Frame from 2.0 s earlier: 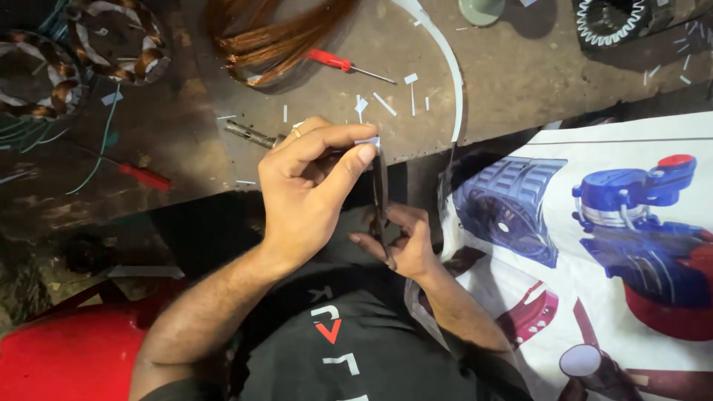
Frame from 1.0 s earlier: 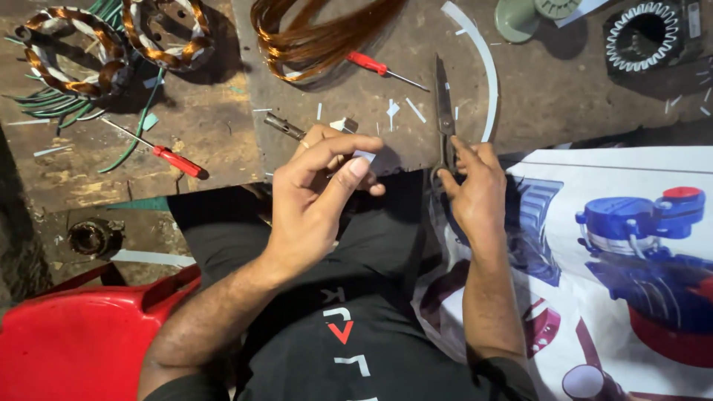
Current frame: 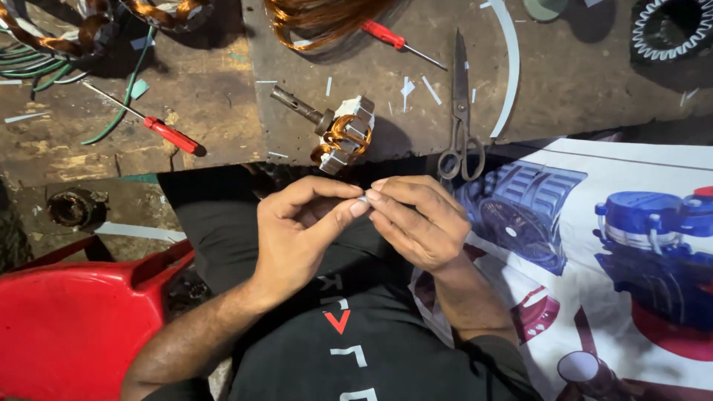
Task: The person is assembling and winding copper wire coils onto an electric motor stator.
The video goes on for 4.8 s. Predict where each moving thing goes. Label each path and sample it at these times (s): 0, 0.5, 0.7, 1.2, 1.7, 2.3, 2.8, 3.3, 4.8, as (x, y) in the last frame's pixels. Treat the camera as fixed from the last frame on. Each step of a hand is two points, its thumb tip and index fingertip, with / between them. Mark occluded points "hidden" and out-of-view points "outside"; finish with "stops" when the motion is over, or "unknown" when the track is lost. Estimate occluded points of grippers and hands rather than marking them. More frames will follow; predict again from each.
small white insulation paper piece: (363, 197) (361, 213) (365, 165) (355, 155) (354, 152) stops
left hand: (356, 208)/(355, 193) (351, 211)/(349, 207) (321, 165)/(305, 153) (339, 145)/(325, 112) (339, 146)/(333, 111) stops
right hand: (370, 204)/(376, 190) (368, 214)/(372, 202) (371, 174)/(378, 162) (363, 163)/(364, 149) (362, 163)/(363, 149) (361, 158)/(363, 146) (359, 159)/(358, 146) stops

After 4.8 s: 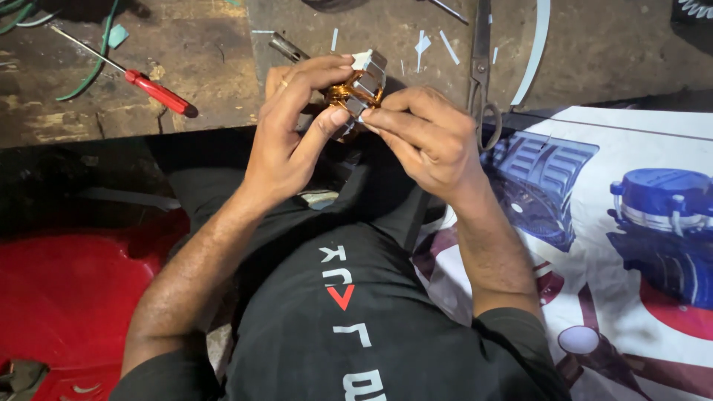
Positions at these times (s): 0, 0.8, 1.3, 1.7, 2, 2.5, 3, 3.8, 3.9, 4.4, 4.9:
left hand: (348, 113)/(348, 74) (358, 122)/(348, 72) (359, 129)/(350, 77) (362, 126)/(353, 74) (361, 126)/(352, 74) (361, 128)/(354, 73) (364, 128)/(356, 77) (368, 130)/(355, 78) (365, 132)/(356, 80) (364, 128)/(356, 81) (352, 100)/(352, 85)
right hand: (370, 124)/(370, 111) (367, 122)/(372, 112) (370, 124)/(374, 112) (370, 121)/(375, 113) (370, 122)/(378, 114) (375, 122)/(380, 112) (379, 120)/(388, 111) (383, 122)/(385, 114) (383, 123)/(388, 114) (381, 122)/(386, 113) (379, 122)/(382, 111)

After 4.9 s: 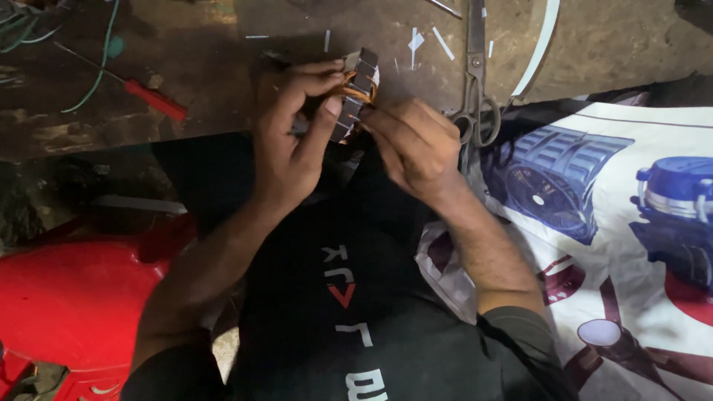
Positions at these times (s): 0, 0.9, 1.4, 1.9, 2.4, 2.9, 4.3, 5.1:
left hand: (338, 101)/(339, 85) (349, 121)/(336, 84) (340, 109)/(334, 82) (350, 116)/(336, 84) (343, 109)/(335, 84) (347, 114)/(335, 84) (348, 116)/(336, 81) (360, 128)/(331, 80)

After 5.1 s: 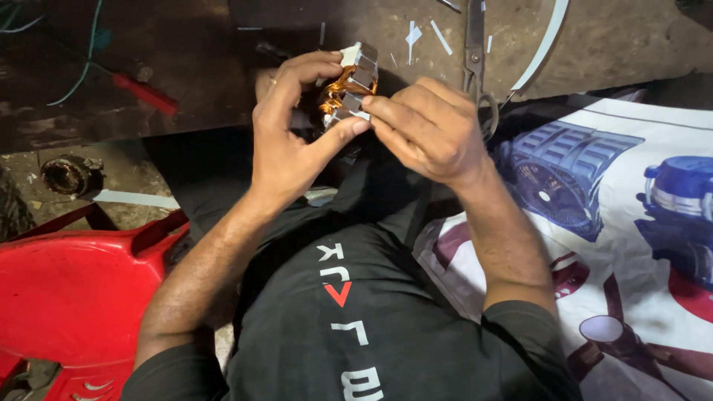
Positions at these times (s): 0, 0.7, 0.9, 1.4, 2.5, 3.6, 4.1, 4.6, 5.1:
small white insulation paper piece: (362, 115) (367, 120) (359, 114) (347, 110) (348, 109) (356, 112) (341, 112) (337, 112) (331, 111)
left hand: (363, 122)/(335, 73) (364, 129)/(342, 75) (354, 114)/(337, 64) (331, 92)/(334, 77) (329, 85)/(327, 80) (345, 104)/(321, 82) (328, 92)/(319, 85) (323, 93)/(316, 85) (318, 87)/(311, 86)
right hand: (371, 116)/(368, 98) (391, 123)/(375, 109) (370, 128)/(373, 107) (355, 116)/(362, 103) (355, 112)/(362, 102) (375, 113)/(364, 101) (363, 122)/(348, 112) (358, 123)/(338, 118) (363, 118)/(338, 110)

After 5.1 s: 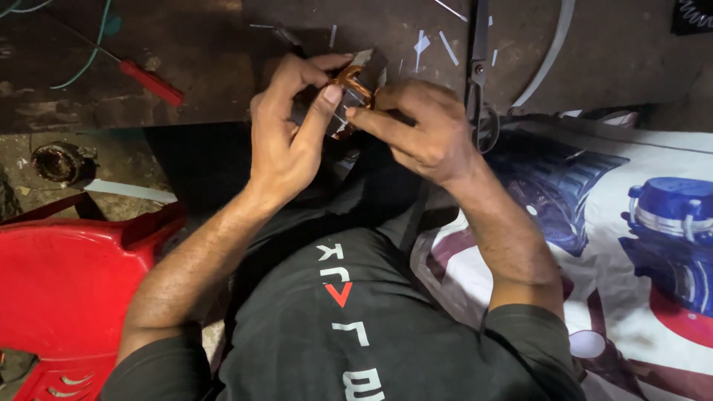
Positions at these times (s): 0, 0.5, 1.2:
small white insulation paper piece: (344, 110) (360, 114) hidden
left hand: (334, 86)/(326, 85) (349, 113)/(335, 78) (365, 119)/(344, 74)
right hand: (375, 119)/(352, 110) (369, 114)/(375, 105) (373, 113)/(379, 102)

